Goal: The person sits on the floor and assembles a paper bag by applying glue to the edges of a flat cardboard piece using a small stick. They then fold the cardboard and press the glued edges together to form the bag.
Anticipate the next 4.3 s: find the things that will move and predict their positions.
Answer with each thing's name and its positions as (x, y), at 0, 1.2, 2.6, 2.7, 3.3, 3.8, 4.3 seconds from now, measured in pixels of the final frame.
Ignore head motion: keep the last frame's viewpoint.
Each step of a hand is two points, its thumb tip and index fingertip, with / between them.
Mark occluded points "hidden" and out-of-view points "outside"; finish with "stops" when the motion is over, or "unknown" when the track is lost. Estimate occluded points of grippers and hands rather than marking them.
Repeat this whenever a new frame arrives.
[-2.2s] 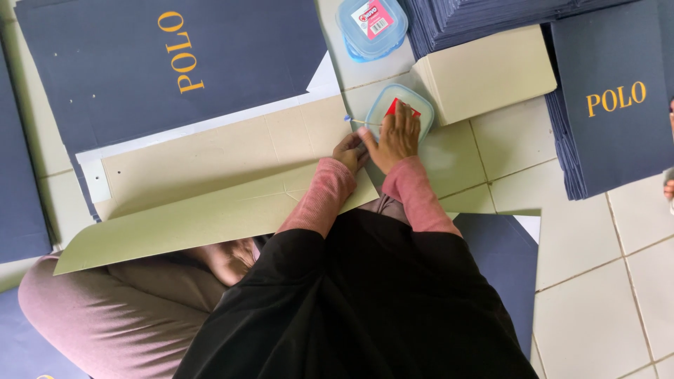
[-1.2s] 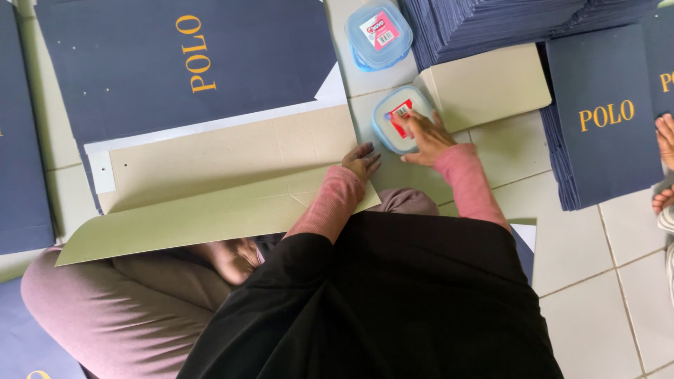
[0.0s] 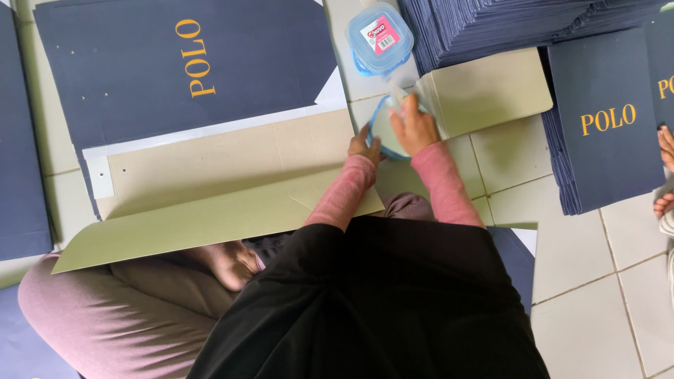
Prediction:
small glue applicator stick: hidden (444, 112) (425, 138) (423, 129) (241, 118) (210, 120) (246, 114)
left hand: (379, 137)/(371, 123) (391, 116)/(380, 110) (171, 176)/(176, 196) (168, 179)/(176, 201) (211, 188)/(206, 181) stops
right hand: (389, 112)/(404, 107) (454, 131)/(451, 121) (429, 126)/(426, 130) (443, 124)/(440, 126) (257, 108)/(255, 112) (225, 111)/(226, 112) (261, 107)/(260, 107)

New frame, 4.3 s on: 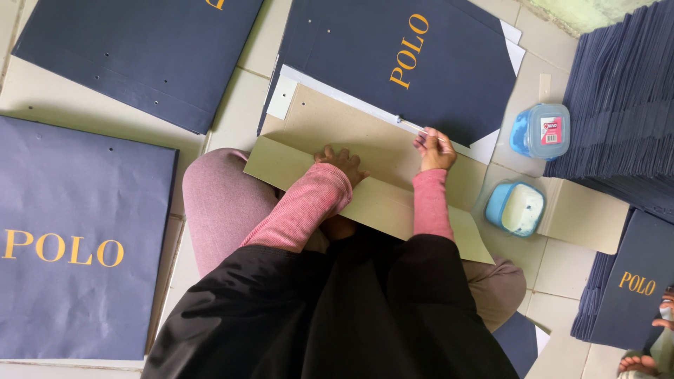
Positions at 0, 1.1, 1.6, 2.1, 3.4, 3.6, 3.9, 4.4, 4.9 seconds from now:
small glue applicator stick: (414, 125) (386, 108) (432, 133) (389, 110) (429, 133) (402, 124) (352, 98) (423, 136) (386, 125)
right hand: (433, 129)/(429, 127) (408, 107)/(402, 105) (453, 135)/(446, 131) (408, 112)/(401, 107) (449, 139)/(441, 132) (420, 128)/(412, 122) (367, 99)/(359, 93) (440, 141)/(432, 134) (396, 137)/(390, 129)

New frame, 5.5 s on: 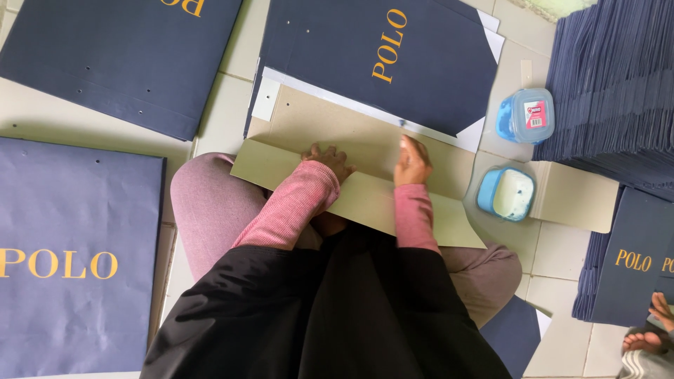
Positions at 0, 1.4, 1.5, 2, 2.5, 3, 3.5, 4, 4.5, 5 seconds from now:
small glue applicator stick: (404, 131) (525, 200) (526, 201) (533, 188) (446, 136) (423, 128) (432, 132) (456, 143) (426, 129) (413, 125)
left hand: (356, 164)/(340, 158) (336, 150)/(336, 141) (337, 151)/(336, 142) (337, 160)/(335, 148) (336, 161)/(335, 152) stops
right hand: (405, 143)/(402, 135) (543, 208)/(538, 204) (545, 210)/(539, 207) (550, 201)/(542, 195) (466, 141)/(459, 138) (443, 132)/(439, 130) (448, 136)/(446, 134) (471, 149)/(467, 145) (441, 134)/(436, 131) (420, 139)/(416, 128)

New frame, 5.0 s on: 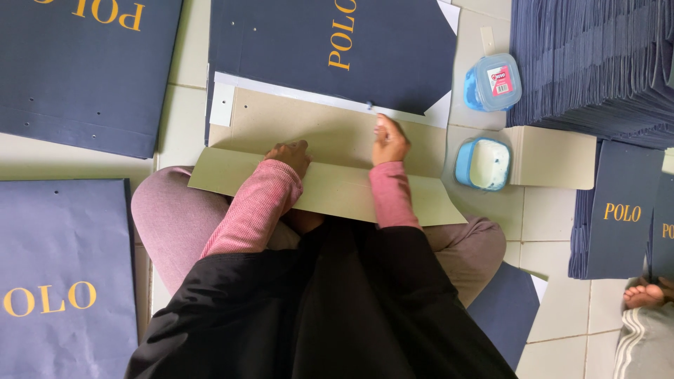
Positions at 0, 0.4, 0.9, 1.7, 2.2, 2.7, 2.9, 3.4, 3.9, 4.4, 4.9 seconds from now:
small glue applicator stick: (375, 112) (424, 121) (366, 110) (369, 111) (437, 126) (402, 117) (407, 129) (421, 157) (432, 155) (435, 164) (516, 163)
right hand: (384, 125)/(379, 115) (431, 138)/(426, 127) (370, 125)/(367, 116) (377, 126)/(372, 116) (440, 140)/(437, 129) (414, 132)/(412, 120) (460, 129)/(457, 119) (396, 142)/(394, 117) (389, 133)/(405, 112) (391, 140)/(407, 122) (537, 160)/(531, 154)

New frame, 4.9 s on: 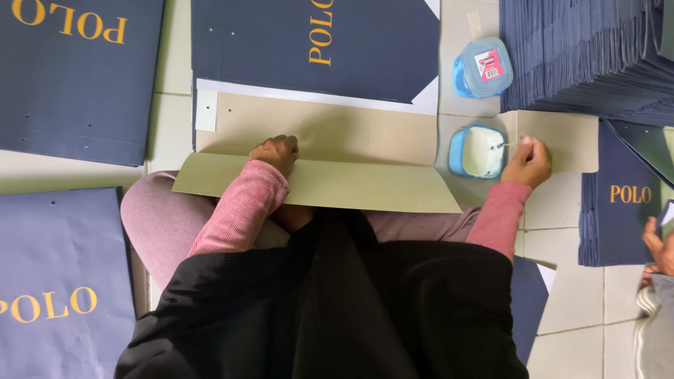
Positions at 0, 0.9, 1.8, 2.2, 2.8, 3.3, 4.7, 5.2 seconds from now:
small glue applicator stick: (508, 145) (497, 151) (444, 108) (444, 111) (442, 110) (424, 108) (442, 107) (436, 110)
left hand: (294, 152)/(291, 157) (375, 162)/(367, 146) (373, 169)/(365, 147) stops
right hand: (529, 141)/(523, 135) (525, 149)/(515, 147) (460, 106)/(453, 105) (460, 109)/(452, 109) (457, 109)/(450, 109) (442, 107)/(434, 107) (460, 108)/(451, 106) (455, 111)/(446, 108)

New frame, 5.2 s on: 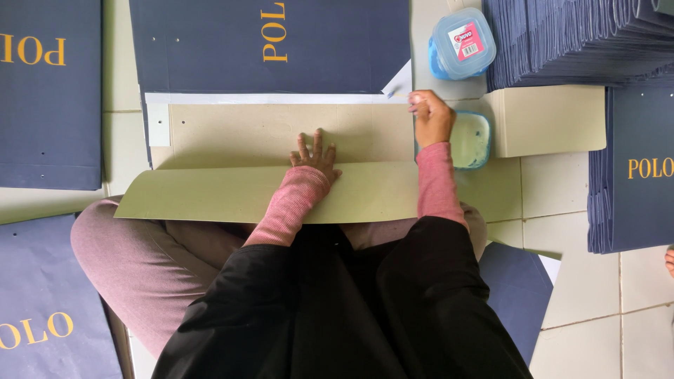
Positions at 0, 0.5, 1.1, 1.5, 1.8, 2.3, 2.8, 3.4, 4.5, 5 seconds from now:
small glue applicator stick: (401, 99) (405, 99) (388, 99) (384, 94) (420, 99) (467, 155) (470, 165) stops
left hand: (339, 171)/(331, 147) (339, 171)/(331, 147) (340, 170)/(332, 146) (340, 170)/(332, 146) (339, 170)/(331, 146) (306, 162)/(298, 141) (261, 168)/(257, 143) stops
right hand: (421, 98)/(410, 96) (423, 100)/(413, 98) (403, 102)/(393, 101) (403, 101)/(394, 98) (429, 100)/(421, 99) (478, 159)/(489, 145) (371, 112)/(389, 89) (362, 113)/(373, 91) (297, 85)/(285, 76) (289, 87)/(249, 71)

